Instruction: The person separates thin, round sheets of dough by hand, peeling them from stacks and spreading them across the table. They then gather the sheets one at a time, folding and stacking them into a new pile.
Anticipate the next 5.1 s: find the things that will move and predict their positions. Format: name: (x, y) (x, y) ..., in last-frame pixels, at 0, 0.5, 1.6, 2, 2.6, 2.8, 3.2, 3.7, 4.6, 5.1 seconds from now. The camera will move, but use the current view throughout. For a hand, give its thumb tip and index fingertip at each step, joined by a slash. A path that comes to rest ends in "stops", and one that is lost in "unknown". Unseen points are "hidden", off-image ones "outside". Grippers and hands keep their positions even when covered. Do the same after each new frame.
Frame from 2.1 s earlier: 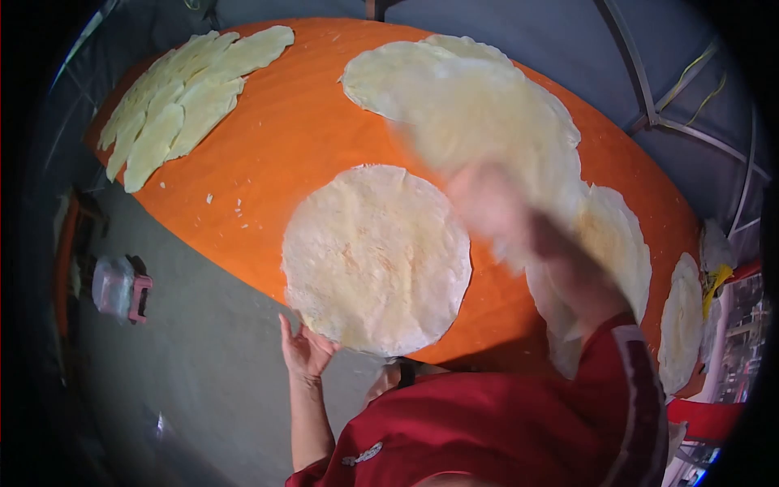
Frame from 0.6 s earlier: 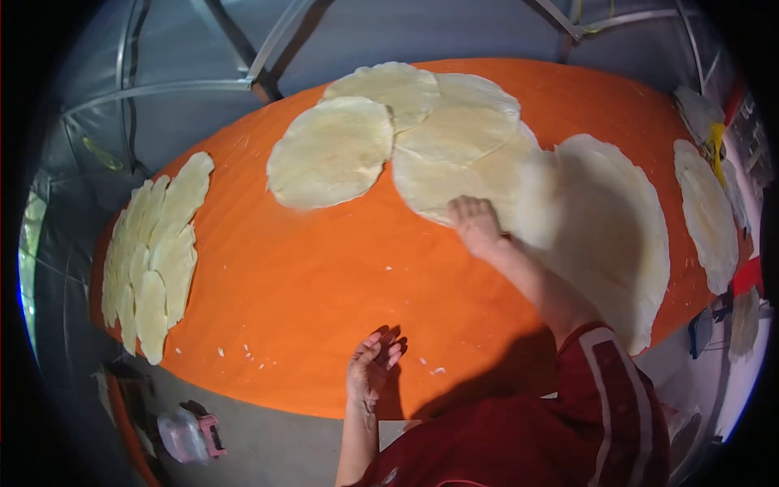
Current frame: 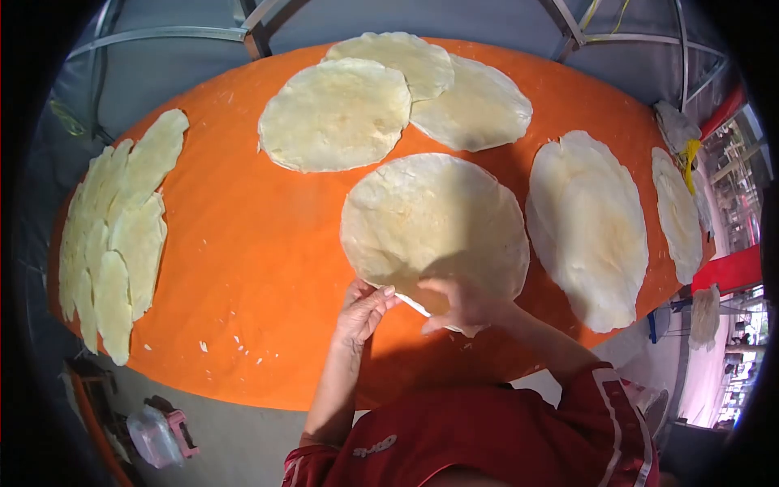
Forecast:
thin round dough sheet: (435, 231) (443, 238) (512, 219) (557, 262) (516, 301) stops
thin round dough sheet: hidden hidden (357, 272) (363, 296) (487, 162) (569, 208) (588, 215) stops
thin round dough sheet: (472, 103) (472, 103) (472, 103) (472, 103) (472, 103) (472, 103) (476, 104) (455, 182) (485, 214) (504, 210)
left hand: (389, 288)/(385, 267) (399, 288)/(398, 264) (290, 306)/(287, 296) (268, 339)/(292, 318) (301, 343)/(318, 309) (327, 334)/(330, 312) (348, 332)/(342, 322) (414, 285)/(403, 270) (404, 277)/(408, 263) (398, 266)/(403, 258)
right hand: (429, 327)/(427, 290) (426, 317)/(431, 272) (590, 196)/(585, 184) (583, 239)/(591, 233) (571, 192)/(558, 190) (629, 214)/(640, 214) (492, 157)/(491, 142) (461, 233)/(458, 220) (426, 281)/(429, 281) (469, 217)/(475, 199)

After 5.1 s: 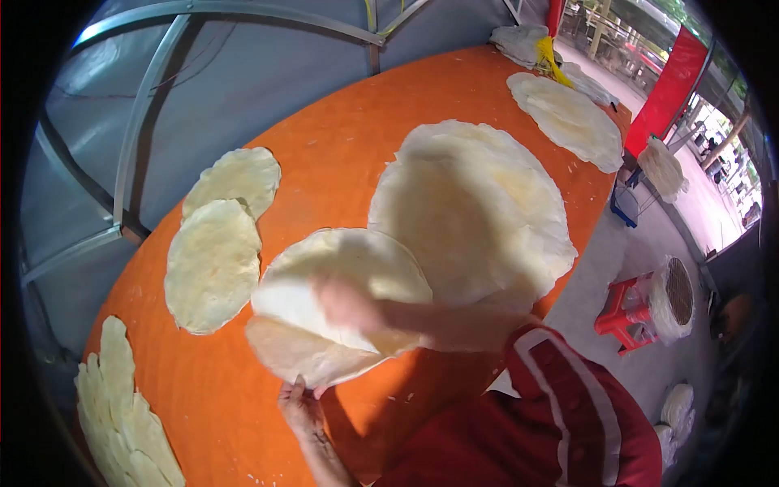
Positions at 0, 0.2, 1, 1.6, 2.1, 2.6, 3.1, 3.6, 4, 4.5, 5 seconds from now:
thin round dough sheet: (347, 282) (342, 249) (448, 226) (448, 226) hidden hidden hidden hidden hidden hidden hidden
thin round dough sheet: (307, 353) (317, 353) (323, 371) (400, 179) (419, 185) (419, 185) (419, 185) (419, 185) (419, 185) hidden hidden
thin round dough sheet: (213, 265) (213, 265) (213, 265) (213, 265) (206, 269) (260, 342) (228, 405) (228, 405) (228, 405) (228, 405) hidden
thin round dough sheet: (237, 180) (237, 180) (237, 180) (237, 180) (237, 180) (237, 180) (222, 205) (267, 316) (288, 307) (362, 246) (425, 225)
thin round dough sheet: hidden hidden hidden hidden hidden hidden hidden hidden (168, 375) (226, 371) (252, 382)
left hand: (298, 377)/(298, 369) (272, 399)/(271, 388) (268, 458)/(287, 426) (291, 428)/(278, 419) (290, 430)/(285, 427) (270, 408)/(266, 398) (257, 470)/(241, 472) (247, 371)/(254, 360) (261, 364)/(264, 367) (242, 421)/(247, 427) (249, 464)/(269, 436)
right hand: (326, 307)/(323, 287) (397, 166)/(398, 164) (336, 328)/(343, 316) (467, 150)/(465, 140) (273, 275)/(260, 267) (256, 318)/(259, 316) (253, 214)/(251, 214) (326, 359)/(306, 342) (279, 353)/(279, 338) (413, 166)/(412, 168) (360, 411)/(340, 378)

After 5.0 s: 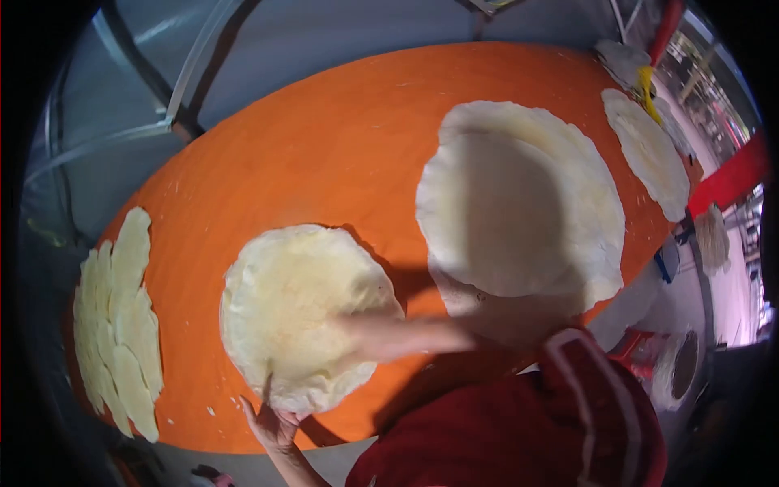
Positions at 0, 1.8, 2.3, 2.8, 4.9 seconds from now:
thin round dough sheet: hidden hidden (297, 317) (303, 250) (464, 193)
thin round dough sheet: (310, 317) (580, 423) (580, 423) (580, 423) hidden

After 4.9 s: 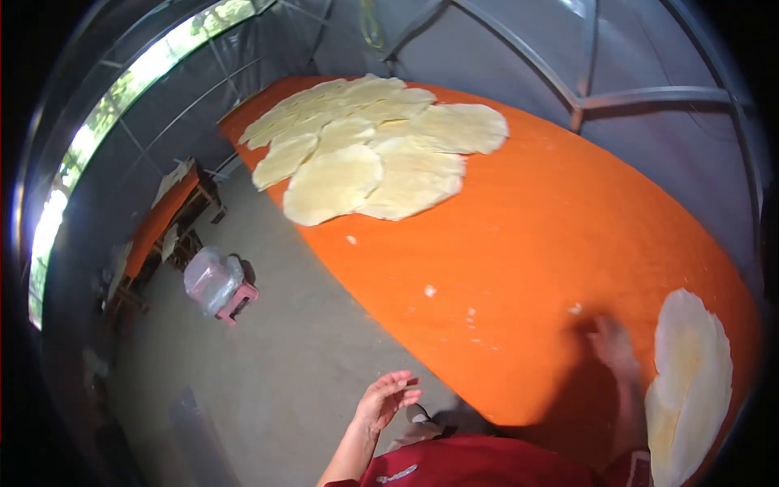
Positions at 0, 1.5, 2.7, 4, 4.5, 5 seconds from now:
thin round dough sheet: (332, 184) (303, 165) (421, 197) (341, 191) stops
thin round dough sheet: hidden hidden (329, 180) (448, 226) stops
thin round dough sheet: (411, 180) (411, 180) (411, 180) (411, 180) (352, 152) (354, 165)
left hand: (402, 383)/(410, 375) (289, 190)/(299, 184) (289, 171)/(294, 173) (317, 186)/(328, 191) (308, 163)/(327, 161) (315, 183)/(325, 177)
right hand: (595, 344)/(601, 332) (308, 209)/(325, 182) (443, 208)/(448, 213) (374, 218)/(386, 201) (322, 177)/(325, 171) (331, 183)/(333, 189)

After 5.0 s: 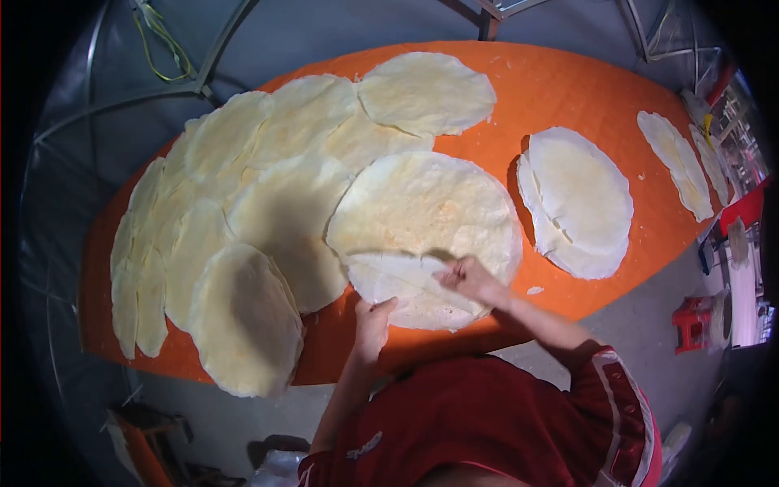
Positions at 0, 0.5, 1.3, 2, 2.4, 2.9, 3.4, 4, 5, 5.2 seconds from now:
thin round dough sheet: (578, 262) (578, 262) (578, 262) (578, 262) (578, 262) (578, 262) (578, 262) (588, 191) (422, 254) (417, 247)
thin round dough sheet: (426, 222) (491, 69) (584, 187) (576, 193) (495, 247) (461, 197) (441, 250) (328, 257) stops
thin round dough sheet: (408, 304) (425, 251) (427, 257) (436, 256) (436, 256) (436, 256) hidden hidden hidden hidden
left hand: (400, 301)/(392, 279) (384, 315)/(379, 294) (377, 318)/(373, 302) (386, 298)/(388, 298) (428, 264)/(426, 252) (355, 151)/(351, 117) (407, 311)/(395, 269) (386, 305)/(361, 273) (354, 273)/(361, 262) (375, 273)/(376, 253)
right hand: (439, 274)/(443, 277) (525, 43)/(521, 33) (487, 257)/(488, 241) (512, 232)/(515, 229) (507, 274)/(508, 254) (535, 269)/(533, 256) (506, 243)/(510, 248) (550, 209)/(549, 206) (514, 261)/(539, 235) (394, 316)/(403, 245)

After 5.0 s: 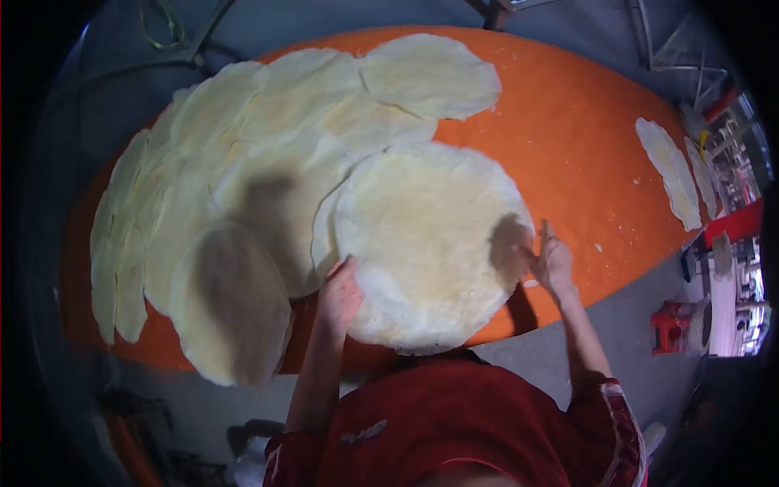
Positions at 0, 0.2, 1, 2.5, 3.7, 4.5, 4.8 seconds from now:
thin round dough sheet: (432, 241) (438, 233) (565, 141) hidden hidden hidden hidden
thin round dough sheet: hidden hidden (417, 242) (385, 225) (525, 215) (524, 206) (524, 206)
left hand: (351, 257)/(358, 246) (375, 258)/(376, 237) (348, 279)/(348, 275) (351, 299)/(335, 283) (461, 219)/(448, 206) (421, 258)/(406, 250) (373, 284)/(363, 280)
right hand: (515, 253)/(539, 229) (396, 306)/(409, 230) (635, 97)/(634, 102) (425, 286)/(402, 246) (610, 225)/(601, 224) (459, 140)/(458, 130) (450, 99)/(447, 99)

